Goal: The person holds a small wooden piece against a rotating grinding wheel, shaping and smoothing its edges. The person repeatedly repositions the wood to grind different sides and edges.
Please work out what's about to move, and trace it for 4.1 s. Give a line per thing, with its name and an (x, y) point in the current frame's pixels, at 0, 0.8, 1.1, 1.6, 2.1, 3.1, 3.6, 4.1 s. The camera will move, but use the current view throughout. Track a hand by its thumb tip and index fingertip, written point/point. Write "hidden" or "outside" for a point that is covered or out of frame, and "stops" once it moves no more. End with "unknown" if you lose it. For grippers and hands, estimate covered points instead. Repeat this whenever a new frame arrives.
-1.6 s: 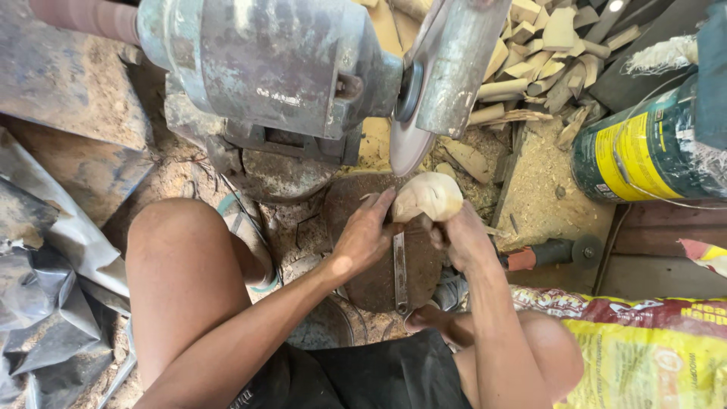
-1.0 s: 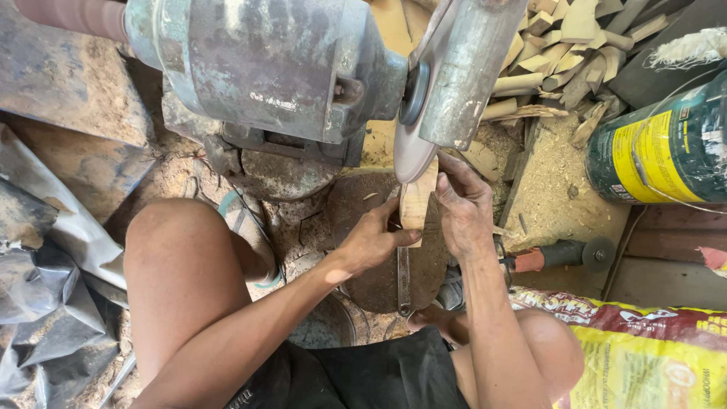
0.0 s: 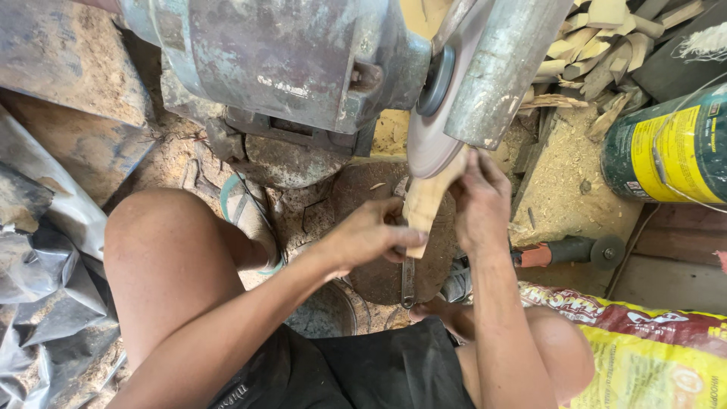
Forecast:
curved light wooden piece: (427, 202) (419, 235) (431, 245) (448, 218) (440, 182) (431, 182) (429, 183) (425, 184)
left hand: (421, 242)/(410, 210) (396, 240)/(393, 188) (409, 242)/(391, 194) (420, 256)/(421, 223) (413, 199)/(420, 189) (407, 181)/(420, 178) (406, 182)/(418, 178) (400, 184)/(413, 181)
right hand: (466, 159)/(452, 150) (450, 261)/(443, 227) (450, 239)/(439, 222) (473, 208)/(461, 184) (473, 160)/(456, 149) (470, 128)/(444, 123) (465, 129)/(443, 123) (462, 132)/(430, 135)

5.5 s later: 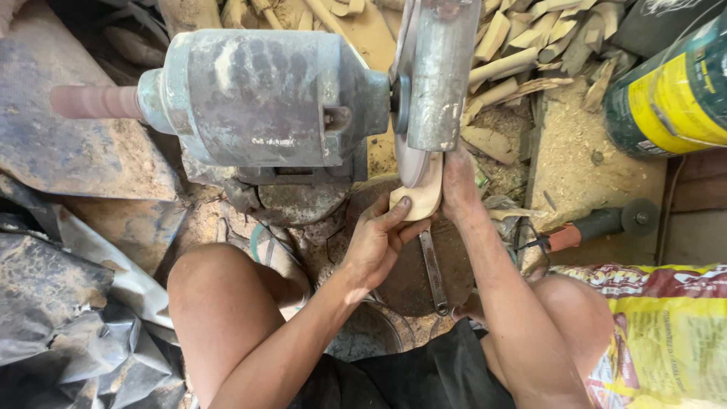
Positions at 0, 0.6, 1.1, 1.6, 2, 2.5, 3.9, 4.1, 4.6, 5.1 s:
curved light wooden piece: (426, 191) (420, 196) (420, 198) (417, 200) (417, 206) (417, 207) (416, 205) (415, 209) (424, 211) (432, 198)
left hand: (403, 199)/(414, 189) (399, 197)/(411, 189) (399, 197)/(411, 190) (394, 197)/(414, 196) (394, 207)/(413, 205) (393, 211)/(412, 210) (394, 203)/(411, 201) (392, 211)/(408, 207) (404, 230)/(383, 218) (405, 205)/(417, 197)
right hand: (447, 130)/(422, 132) (440, 136)/(417, 149) (438, 139)/(416, 152) (438, 142)/(414, 148) (438, 151)/(410, 166) (443, 151)/(408, 159) (444, 151)/(413, 164) (443, 156)/(410, 172) (456, 172)/(427, 163) (460, 145)/(429, 141)

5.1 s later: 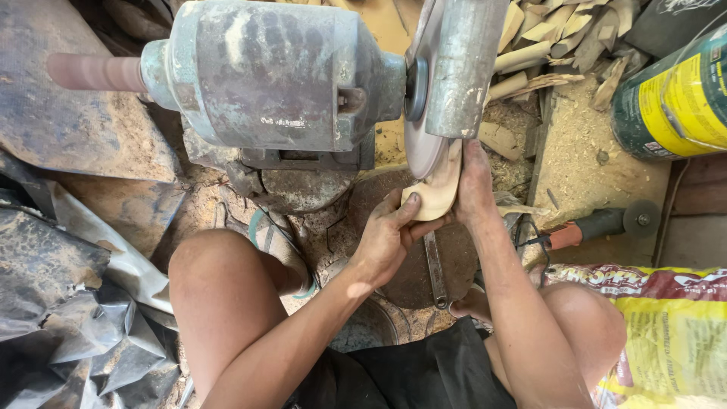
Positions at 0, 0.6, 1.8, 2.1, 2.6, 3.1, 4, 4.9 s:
curved light wooden piece: (441, 187) (435, 182) (424, 193) (422, 197) (420, 201) (430, 193) (437, 163) (424, 169)
left hand: (414, 193)/(426, 187) (409, 179)/(429, 176) (399, 188)/(419, 187) (398, 194)/(414, 191) (394, 208)/(412, 206) (410, 225)/(395, 200) (430, 201)/(405, 178) (424, 196)/(393, 180)
right hand: (473, 134)/(440, 129) (461, 122)/(439, 123) (453, 141)/(432, 139) (450, 141)/(419, 160) (453, 150)/(418, 165) (477, 165)/(445, 150) (454, 155)/(455, 123) (438, 157)/(438, 127)

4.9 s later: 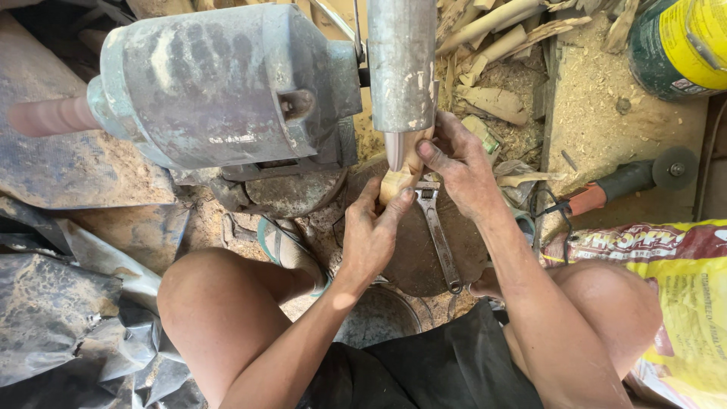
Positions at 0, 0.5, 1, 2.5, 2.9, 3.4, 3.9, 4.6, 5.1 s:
curved light wooden piece: (409, 161) (406, 163) (405, 166) (425, 141) (410, 158) (405, 166) (402, 170) (396, 184) (401, 180)
left hand: (410, 192)/(381, 175) (404, 194)/(375, 179) (399, 197)/(396, 186) (412, 191)/(398, 161) (412, 192)/(397, 175) (405, 198)/(387, 180) (400, 203)/(386, 185) (395, 216)/(377, 198) (395, 228)/(377, 208)
right hand: (417, 148)/(419, 112) (412, 151)/(414, 116) (409, 157)/(413, 119) (429, 154)/(433, 107) (419, 156)/(423, 111) (411, 161)/(416, 117) (405, 166)/(411, 122) (399, 181)/(403, 141) (407, 189)/(412, 145)

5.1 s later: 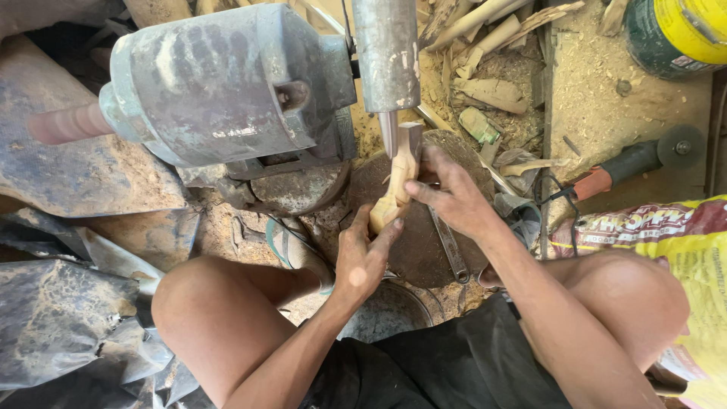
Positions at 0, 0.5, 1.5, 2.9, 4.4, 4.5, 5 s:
curved light wooden piece: (401, 178) (416, 154) (409, 162) (413, 157) (404, 168) (404, 169) (401, 183)
left hand: (398, 225)/(380, 208) (409, 185)/(401, 172) (395, 177)/(390, 164) (406, 200)/(392, 185) (390, 190)/(389, 182) (389, 190)/(389, 183) (388, 208)/(388, 197)
right hand: (406, 186)/(410, 145) (428, 141)/(420, 116) (418, 138)/(407, 114) (435, 149)/(420, 120) (415, 145)/(403, 120) (415, 146)/(403, 122) (414, 169)/(400, 142)

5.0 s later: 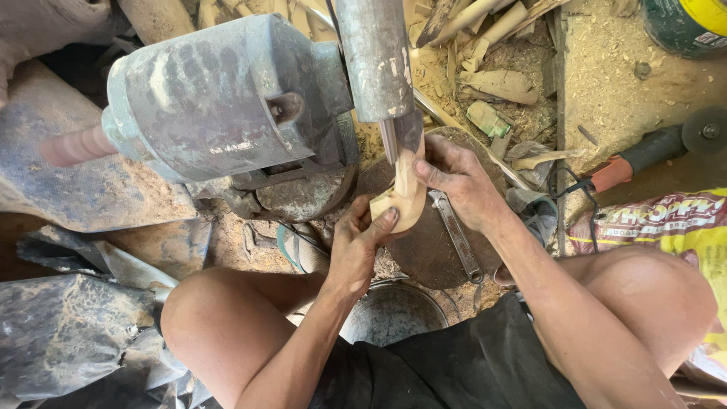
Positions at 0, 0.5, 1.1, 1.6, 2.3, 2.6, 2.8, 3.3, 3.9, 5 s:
curved light wooden piece: (407, 184) (439, 188) (435, 166) (430, 166) (431, 155) (433, 155) (432, 160) (444, 220) (449, 176) (433, 167)
left hand: (393, 210)/(393, 199) (411, 219)/(410, 194) (451, 223)/(419, 187) (444, 199)/(434, 179) (447, 180)/(432, 156) (445, 179)/(434, 155) (451, 196)/(436, 169) (457, 256)/(442, 210) (462, 229)/(449, 195) (398, 189)/(396, 155)
right hand: (419, 170)/(404, 141) (469, 164)/(456, 130) (448, 126)/(443, 97) (434, 113)/(419, 110) (424, 94)/(423, 94) (420, 95)/(413, 100) (424, 105)/(416, 109) (464, 259)/(447, 200) (459, 196)/(447, 131) (460, 175)/(445, 134)

